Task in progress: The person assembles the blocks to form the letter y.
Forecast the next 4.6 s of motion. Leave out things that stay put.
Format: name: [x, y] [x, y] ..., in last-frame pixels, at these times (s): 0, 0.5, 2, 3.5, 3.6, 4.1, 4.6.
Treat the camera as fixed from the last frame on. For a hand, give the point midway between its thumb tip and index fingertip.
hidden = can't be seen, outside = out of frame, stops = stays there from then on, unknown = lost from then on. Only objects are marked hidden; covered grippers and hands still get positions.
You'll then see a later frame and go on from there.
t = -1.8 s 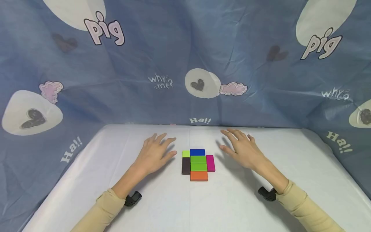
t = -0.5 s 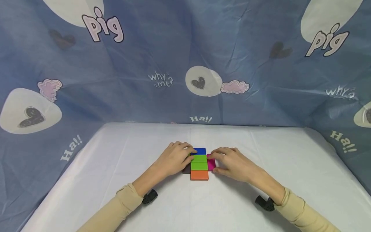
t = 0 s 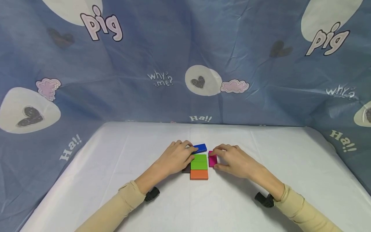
blue rectangular block: [200, 148] [201, 147] [201, 149] [207, 145] [208, 145] [212, 147] [213, 146]
magenta rectangular block: [213, 159] [215, 156] [218, 150] [219, 136] stops
left hand: [192, 153] [194, 150] [198, 147] [205, 145] [206, 145] [209, 147] [209, 150]
right hand: [209, 161] [211, 158] [214, 150] [214, 136] [214, 136] [214, 137] [216, 139]

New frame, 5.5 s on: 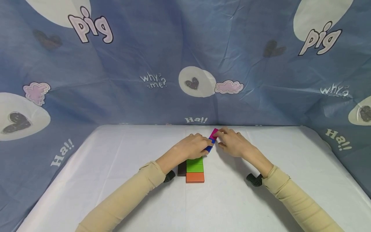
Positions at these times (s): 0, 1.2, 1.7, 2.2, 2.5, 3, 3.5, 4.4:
small lime square block: hidden [183, 155] [183, 154] [186, 152] [186, 148] [194, 151] [200, 153] [205, 154]
left hand: [207, 150] [182, 152] [179, 156] [182, 152] [183, 148] [191, 151] [196, 153] [199, 154]
right hand: [212, 140] [208, 146] stops

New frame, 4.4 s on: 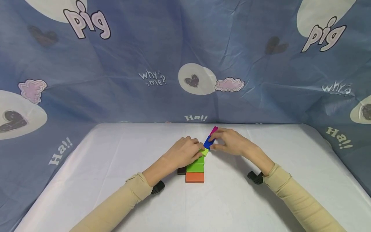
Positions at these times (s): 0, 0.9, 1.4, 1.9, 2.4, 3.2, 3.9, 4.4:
left hand: [199, 153] [196, 152] [197, 153] [196, 152] [196, 152] [190, 157] [192, 160] [192, 160]

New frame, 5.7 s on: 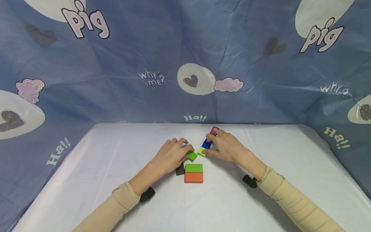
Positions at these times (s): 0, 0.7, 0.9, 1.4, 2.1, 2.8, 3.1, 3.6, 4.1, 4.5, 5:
green rectangular block: [191, 155] [190, 154] [189, 153] [190, 151] [191, 147] [194, 144] stops
left hand: [187, 154] [187, 154] [187, 153] [187, 151] [187, 147] [192, 146] [193, 145] [193, 145] [193, 145] [193, 142] [185, 149]

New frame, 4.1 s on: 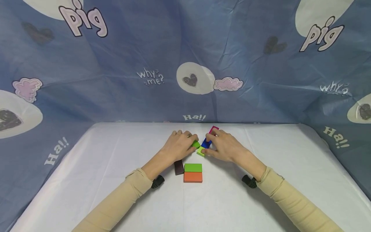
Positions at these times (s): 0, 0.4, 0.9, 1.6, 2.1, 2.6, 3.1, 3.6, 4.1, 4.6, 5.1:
dark brown rectangular block: [179, 167] [179, 167] [179, 167] [179, 167] [180, 168] [179, 168] [179, 167] [179, 167] [177, 162] [177, 157] [176, 152]
left hand: [193, 145] [192, 142] [184, 149] [180, 163] [179, 168] [177, 168] [176, 169] [176, 169] [175, 163] [174, 158] [174, 153]

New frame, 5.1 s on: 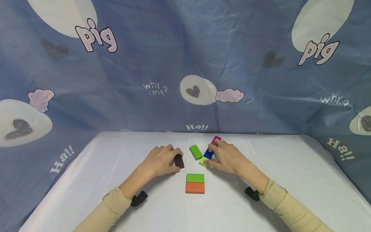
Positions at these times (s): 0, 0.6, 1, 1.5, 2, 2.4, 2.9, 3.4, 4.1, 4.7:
dark brown rectangular block: [179, 161] [178, 153] [178, 148] [183, 143] [187, 141] stops
left hand: [177, 162] [175, 154] [176, 149] [181, 144] [184, 143] [185, 141] [183, 141] [184, 142] [184, 143] [187, 153]

